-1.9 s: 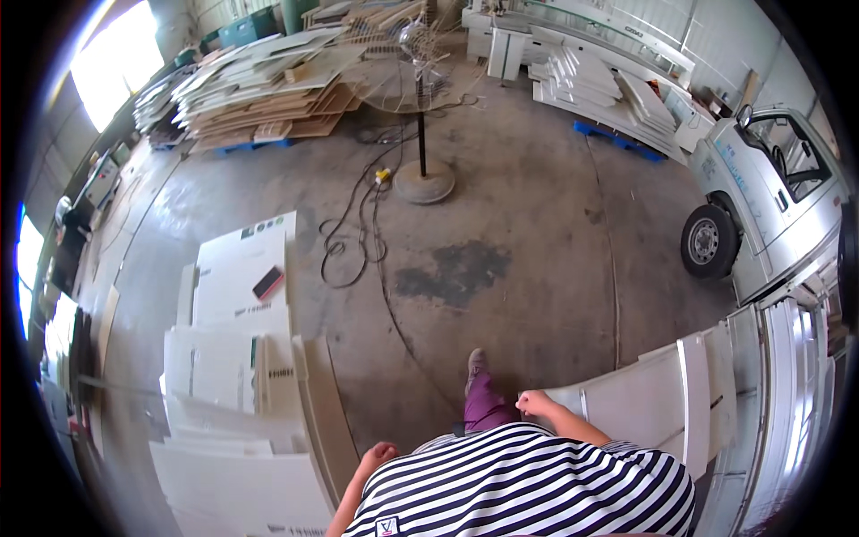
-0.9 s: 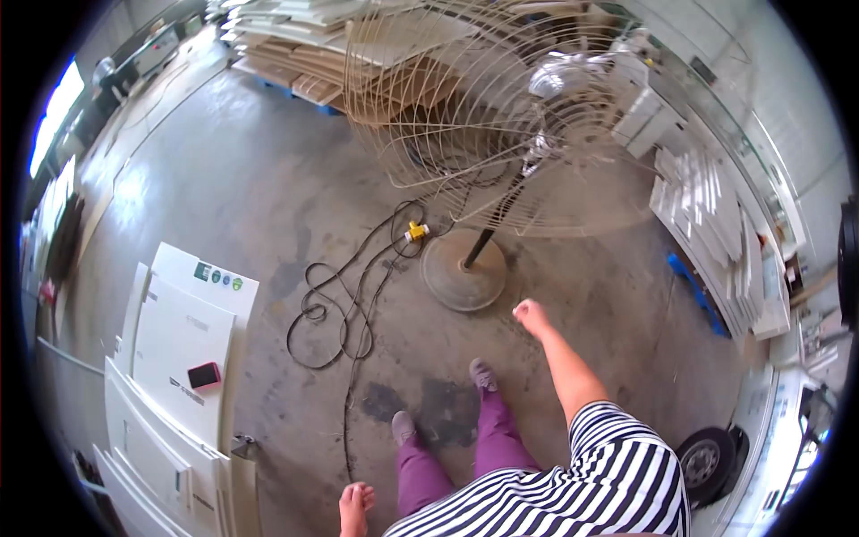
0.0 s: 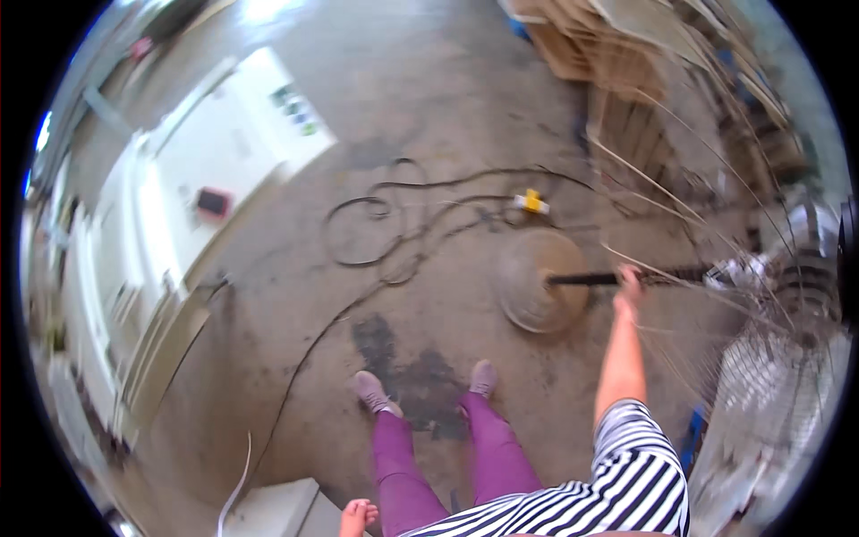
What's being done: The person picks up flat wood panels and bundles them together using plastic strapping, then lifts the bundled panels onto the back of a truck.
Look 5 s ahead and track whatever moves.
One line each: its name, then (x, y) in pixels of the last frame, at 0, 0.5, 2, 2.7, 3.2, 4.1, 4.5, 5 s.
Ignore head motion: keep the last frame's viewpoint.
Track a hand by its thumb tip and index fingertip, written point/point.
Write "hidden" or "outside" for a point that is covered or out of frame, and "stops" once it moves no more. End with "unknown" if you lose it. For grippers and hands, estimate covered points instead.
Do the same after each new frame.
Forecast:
metal pedestal fan: (705, 275) (661, 349) stops
wide white printed panels: (123, 275) (123, 275) (115, 247) (147, 298) (90, 330) hidden hidden outside
left hand: (364, 507)/(368, 505) (355, 513)/(361, 510) (134, 305)/(139, 308) (160, 364)/(174, 364) (108, 400)/(115, 404) outside outside outside
right hand: (617, 268)/(620, 265) (440, 369)/(443, 366) (150, 269)/(168, 262) (182, 296)/(202, 311) (114, 280)/(127, 294) (115, 494)/(119, 492) outside outside

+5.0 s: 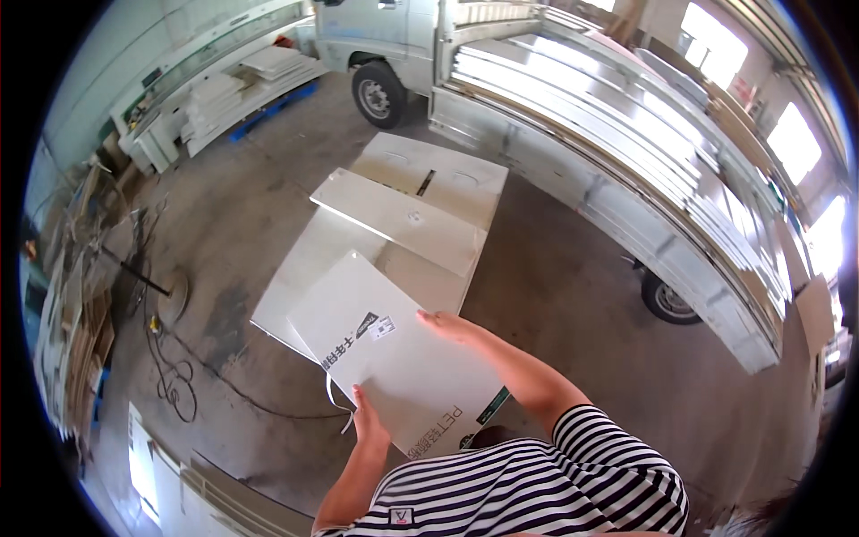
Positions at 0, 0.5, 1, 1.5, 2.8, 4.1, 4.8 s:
wide white printed panels: (396, 356) (373, 330) (376, 315) (401, 267) (384, 254) hidden hidden
narrow white drilled panel: (399, 222) (399, 222) (398, 228) (427, 203) (390, 216) (407, 270) (426, 253)
narrow white drilled panel: hidden hidden hidden hidden (423, 209) (435, 226) (452, 204)
left hand: (352, 387)/(379, 389) (374, 391)/(358, 401) (405, 366)/(385, 380) (435, 323)/(406, 336) (444, 245)/(439, 250) (455, 314)/(447, 318) (335, 362)/(338, 367)
right hand: (420, 313)/(427, 329) (445, 291)/(446, 276) (454, 253)/(460, 220) (491, 235)/(493, 221) (459, 220)/(455, 224) (496, 236)/(485, 244) (495, 199)/(494, 193)

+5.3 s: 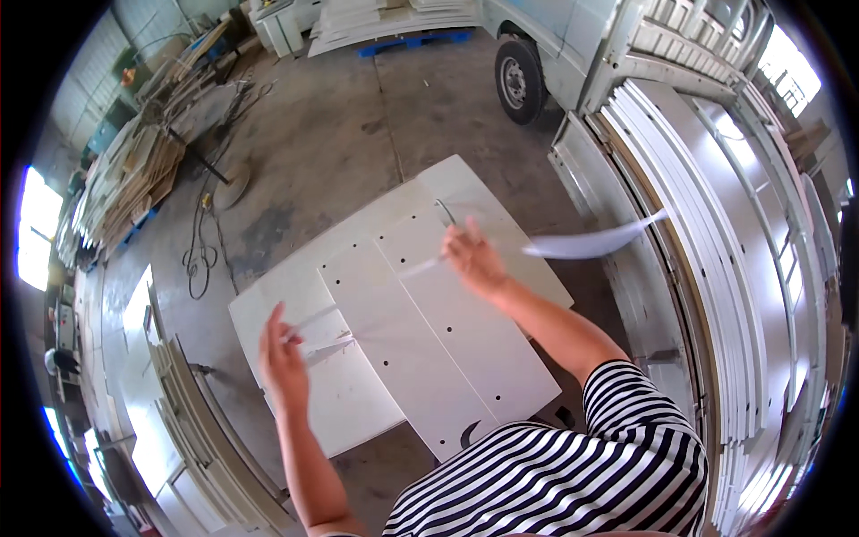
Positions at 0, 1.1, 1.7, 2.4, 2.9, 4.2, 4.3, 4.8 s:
white plastic strap: (423, 266) (404, 298) (387, 306) (378, 294) (368, 301) (397, 368) (398, 371) (458, 393)
left hand: (291, 345)/(289, 310) (297, 385)/(292, 361) (299, 410)/(296, 398) (287, 384)/(286, 371) (289, 371)/(287, 359) (341, 427)/(340, 425) (352, 438)/(348, 435) (362, 501)/(343, 492)
right hand: (448, 257)/(446, 250) (483, 245)/(483, 245) (475, 236)/(473, 237) (481, 237)/(478, 237) (474, 241)/(482, 247) (477, 279)/(472, 248) (477, 279)/(469, 255) (389, 336)/(381, 314)

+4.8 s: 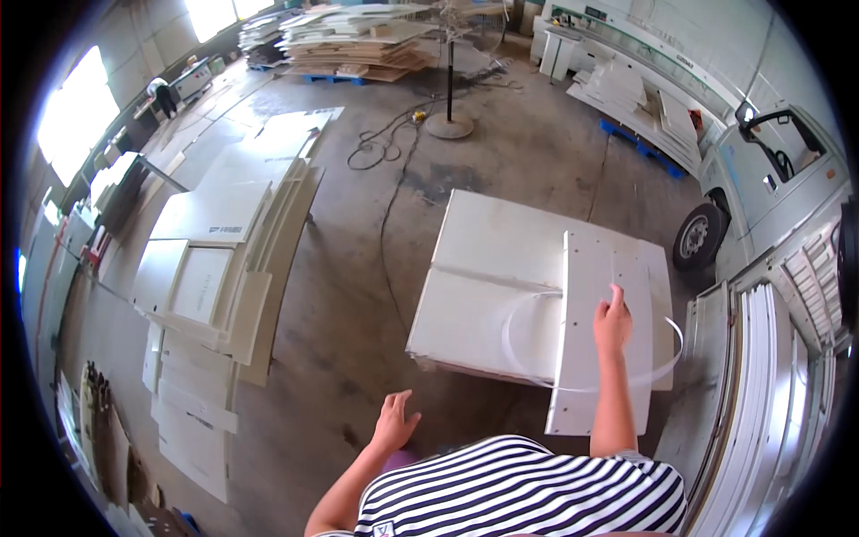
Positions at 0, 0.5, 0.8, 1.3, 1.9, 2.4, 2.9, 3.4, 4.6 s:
white plastic strap: (577, 389) (512, 280) stops
left hand: (417, 416)/(408, 394) (311, 363)/(310, 353) (292, 296)/(293, 294) (321, 183)/(323, 188) (345, 142)/(346, 146) (360, 132)/(357, 137) (361, 133)/(360, 147) (360, 142)/(359, 152) (355, 130)/(359, 134)
right hand: (602, 304)/(612, 287) (444, 253)/(453, 246) (366, 232)/(373, 231) (408, 196)/(413, 204) (414, 123)/(418, 126) (416, 115)/(419, 115) (429, 120)/(428, 114) (426, 117)/(422, 114) (399, 113)/(398, 112)

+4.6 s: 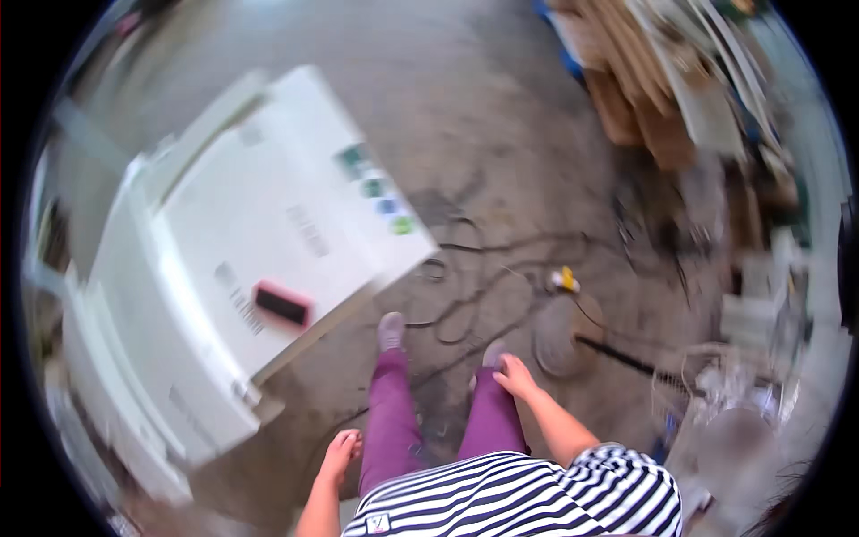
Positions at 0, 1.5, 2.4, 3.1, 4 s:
left hand: (353, 435)/(359, 432) outside outside outside outside
right hand: (494, 370)/(501, 353) (237, 494)/(235, 485) (192, 516)/(191, 511) outside outside

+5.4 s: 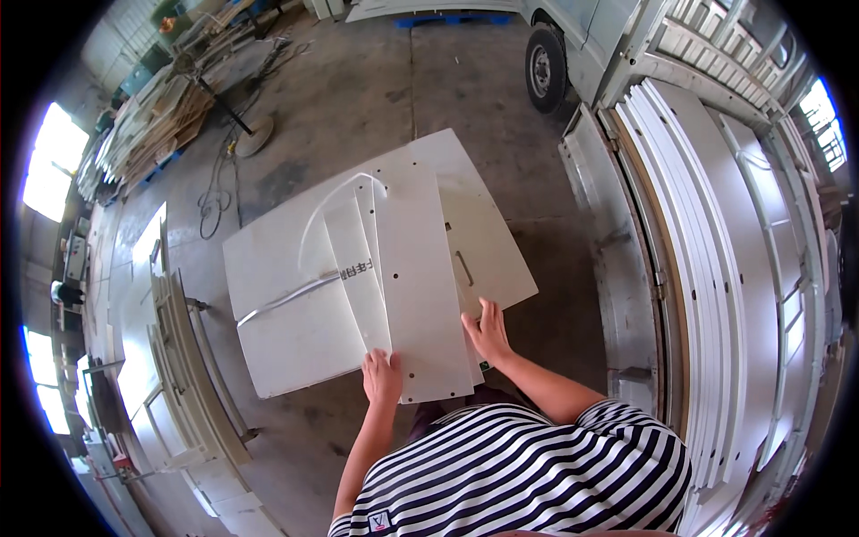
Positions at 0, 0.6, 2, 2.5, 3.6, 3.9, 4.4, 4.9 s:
wide white printed panels: (352, 289) (352, 289) (352, 289) (352, 289) (361, 306) (368, 301) stops
narrow white drilled panel: (419, 275) (413, 288) (411, 286) (411, 286) (407, 288) (417, 282) (420, 276) (422, 275)
white plastic strap: (306, 262) (306, 262) (265, 257) (356, 197) (355, 276) stops
left hand: (392, 354)/(384, 356) (441, 379)/(427, 388) (215, 249)/(210, 214) (180, 249)/(173, 217) (348, 352)/(328, 350) (408, 382)/(400, 377) (407, 373)/(403, 368) (408, 373)/(406, 372)
right hand: (464, 317)/(478, 297) (465, 327)/(475, 304) (491, 202)/(493, 202) (474, 204)/(471, 209) (472, 348)/(475, 343) (474, 338)/(473, 337) (476, 334)/(473, 337) (472, 336)/(469, 343)

